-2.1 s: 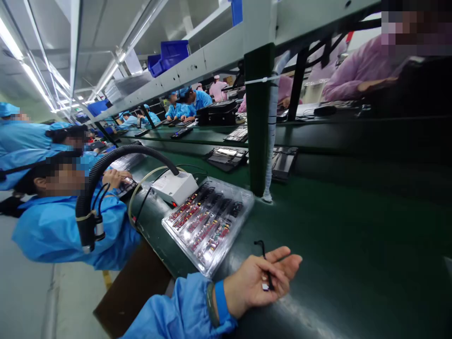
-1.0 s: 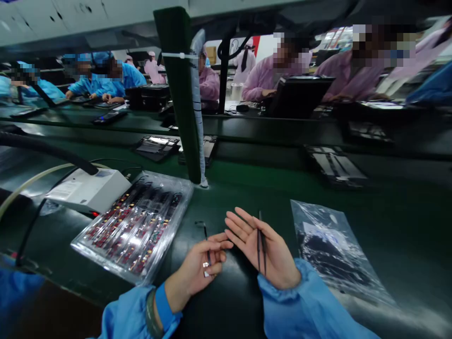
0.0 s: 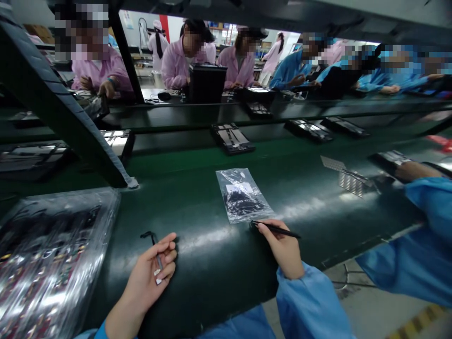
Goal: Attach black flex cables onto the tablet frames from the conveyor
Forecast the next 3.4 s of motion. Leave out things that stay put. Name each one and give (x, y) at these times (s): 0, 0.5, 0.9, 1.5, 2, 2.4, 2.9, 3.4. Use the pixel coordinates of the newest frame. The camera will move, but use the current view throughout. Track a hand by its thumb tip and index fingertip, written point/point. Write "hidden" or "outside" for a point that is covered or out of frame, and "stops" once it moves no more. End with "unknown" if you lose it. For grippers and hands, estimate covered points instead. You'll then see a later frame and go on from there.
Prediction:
black tweezers: (277, 229) (276, 229) (216, 234) (201, 234) (201, 235) (198, 237) (196, 239) (194, 241)
black flex cable: (155, 252) (158, 249) (170, 251) (155, 253) (156, 250) (156, 257) (153, 260) (150, 260)
left hand: (179, 248)/(182, 238) (189, 248)/(191, 241) (210, 253)/(207, 244) (201, 247)/(198, 245) (202, 247)/(200, 244) (199, 251)/(199, 244) (194, 252)/(196, 245) (193, 252)/(194, 247)
right hand: (269, 227)/(272, 224) (266, 226)/(268, 225) (213, 234)/(217, 238) (204, 230)/(206, 233) (203, 229)/(204, 236) (202, 234)/(203, 237) (202, 237)/(200, 240) (201, 239)/(200, 240)

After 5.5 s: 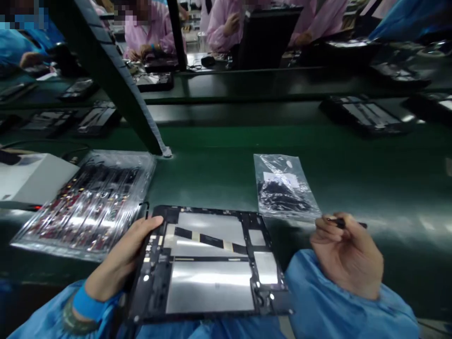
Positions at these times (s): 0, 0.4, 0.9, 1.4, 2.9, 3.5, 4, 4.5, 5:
black tweezers: (346, 224) (243, 200) (241, 199) (198, 222) hidden hidden hidden hidden hidden
black flex cable: (145, 209) (132, 214) (144, 213) (164, 217) hidden hidden hidden (215, 220) (217, 218)
black tablet frame with silver panels: (210, 261) (191, 254) (204, 250) stops
left hand: (174, 218)/(170, 228) (167, 220)/(172, 210) (179, 224)/(189, 223) (205, 249)/(208, 251) (114, 200)/(120, 195) (209, 226)/(213, 227) (212, 230)/(219, 227) (210, 226)/(226, 221) (213, 228)/(226, 221)
right hand: (353, 219)/(353, 222) (226, 202)/(236, 206) (233, 198)/(238, 204) (188, 222)/(189, 230) unknown

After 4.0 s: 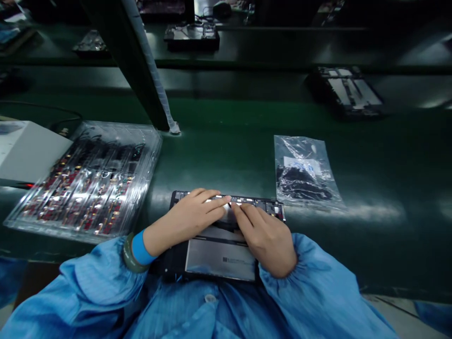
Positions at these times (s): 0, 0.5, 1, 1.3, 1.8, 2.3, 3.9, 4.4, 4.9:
black tweezers: hidden hidden hidden hidden (292, 246) (314, 248) (303, 227) (302, 249) (295, 253)
black tablet frame with silver panels: (220, 238) (220, 238) (220, 238) (220, 238) (220, 238) (220, 238) (226, 235) (154, 164) (182, 191)
black foam pad: hidden hidden hidden hidden hidden (296, 265) (296, 265) (296, 265) (241, 247)
left hand: (227, 216)/(234, 213) (226, 213)/(242, 208) (228, 214)/(242, 207) (228, 214)/(241, 207) (228, 212)/(242, 210) (229, 199)/(236, 191) (233, 198)/(227, 196) (224, 188)/(225, 208) (231, 215)/(241, 227)
right hand: (251, 217)/(243, 207) (270, 230)/(254, 216) (267, 224)/(255, 212) (267, 223)/(256, 212) (298, 234)/(285, 216) (307, 238)/(298, 232) (296, 222)/(298, 230) (291, 242)/(278, 235) (286, 258)/(281, 238)

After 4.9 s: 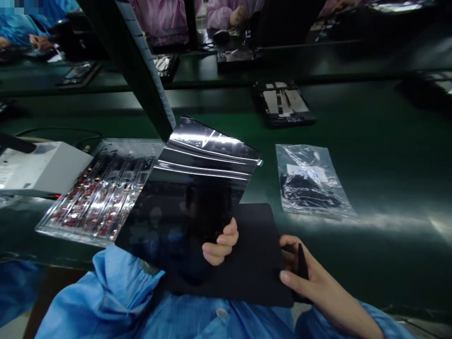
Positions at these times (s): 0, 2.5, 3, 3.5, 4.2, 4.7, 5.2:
black tweezers: (302, 262) hidden (378, 200) (309, 197) (239, 194) (248, 221) (216, 235)
black tablet frame with silver panels: (189, 200) (235, 215) (265, 178) (180, 106) (109, 114) stops
black foam pad: (247, 256) (307, 260) (318, 214) (193, 120) hidden hidden hidden
left hand: (236, 223)/(247, 235) (211, 176)/(211, 182) (184, 198)/(185, 184) (114, 212)/(116, 203) (116, 188)/(110, 183) (114, 186)/(111, 188) (143, 227)/(153, 225)
right hand: (291, 266)/(287, 247) (329, 235)/(298, 229) (333, 186)/(340, 201) (212, 105)/(214, 114) (223, 188)/(224, 191) (233, 211)/(231, 209) (202, 226)/(198, 227)

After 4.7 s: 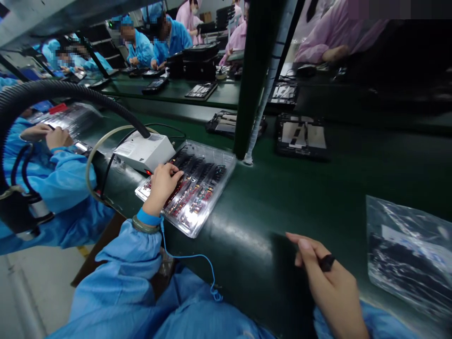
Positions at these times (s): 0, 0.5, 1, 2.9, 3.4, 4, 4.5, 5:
black tweezers: (326, 263) (292, 259) (307, 248) (259, 239) outside outside (443, 320) (333, 259)
black flex cable: hidden (224, 216) (280, 239) (238, 213) (268, 219) (279, 222) (305, 238) (288, 230)
left hand: (190, 174)/(187, 174) (236, 220)/(234, 221) (280, 284)/(277, 288) (258, 223)/(262, 228) (279, 241)/(283, 243) (289, 247)/(293, 248) (338, 282)/(332, 267) (317, 270)/(316, 265)
right hand: (310, 243)/(297, 239) (280, 243)/(266, 241) (289, 241)/(269, 243) (290, 224)/(256, 229) outside outside (441, 310)/(410, 296) (340, 254)/(326, 251)

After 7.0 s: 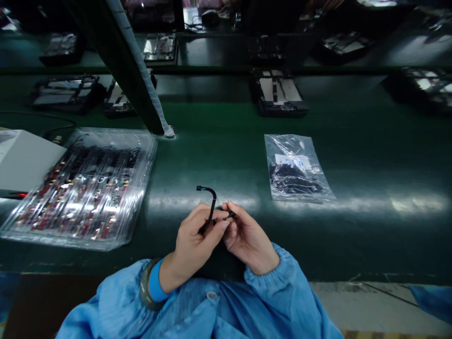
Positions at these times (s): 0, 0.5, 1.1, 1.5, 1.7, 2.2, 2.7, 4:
black tweezers: (229, 214) (245, 212) (366, 222) (365, 220) (367, 221) (371, 204) (253, 183) (203, 239)
black flex cable: (213, 202) (204, 198) (207, 144) (210, 108) (211, 91) (161, 198) (163, 192) (190, 214)
black tablet frame with silver panels: (278, 92) (278, 92) (278, 92) (278, 69) (284, 69) (227, 242) (220, 237) (216, 233)
left hand: (232, 223)/(237, 219) (235, 222)/(235, 208) (260, 102)/(261, 105) (259, 75)/(260, 83) (249, 85)/(241, 99) (188, 209)/(180, 218) (185, 200)/(195, 198) (197, 210)/(199, 214)
right hand: (235, 203)/(233, 208) (256, 201)/(250, 203) (382, 211)/(371, 209) (379, 210)/(369, 208) (379, 210)/(374, 209) (365, 194)/(360, 195) (238, 182)/(238, 183) (208, 222)/(204, 230)

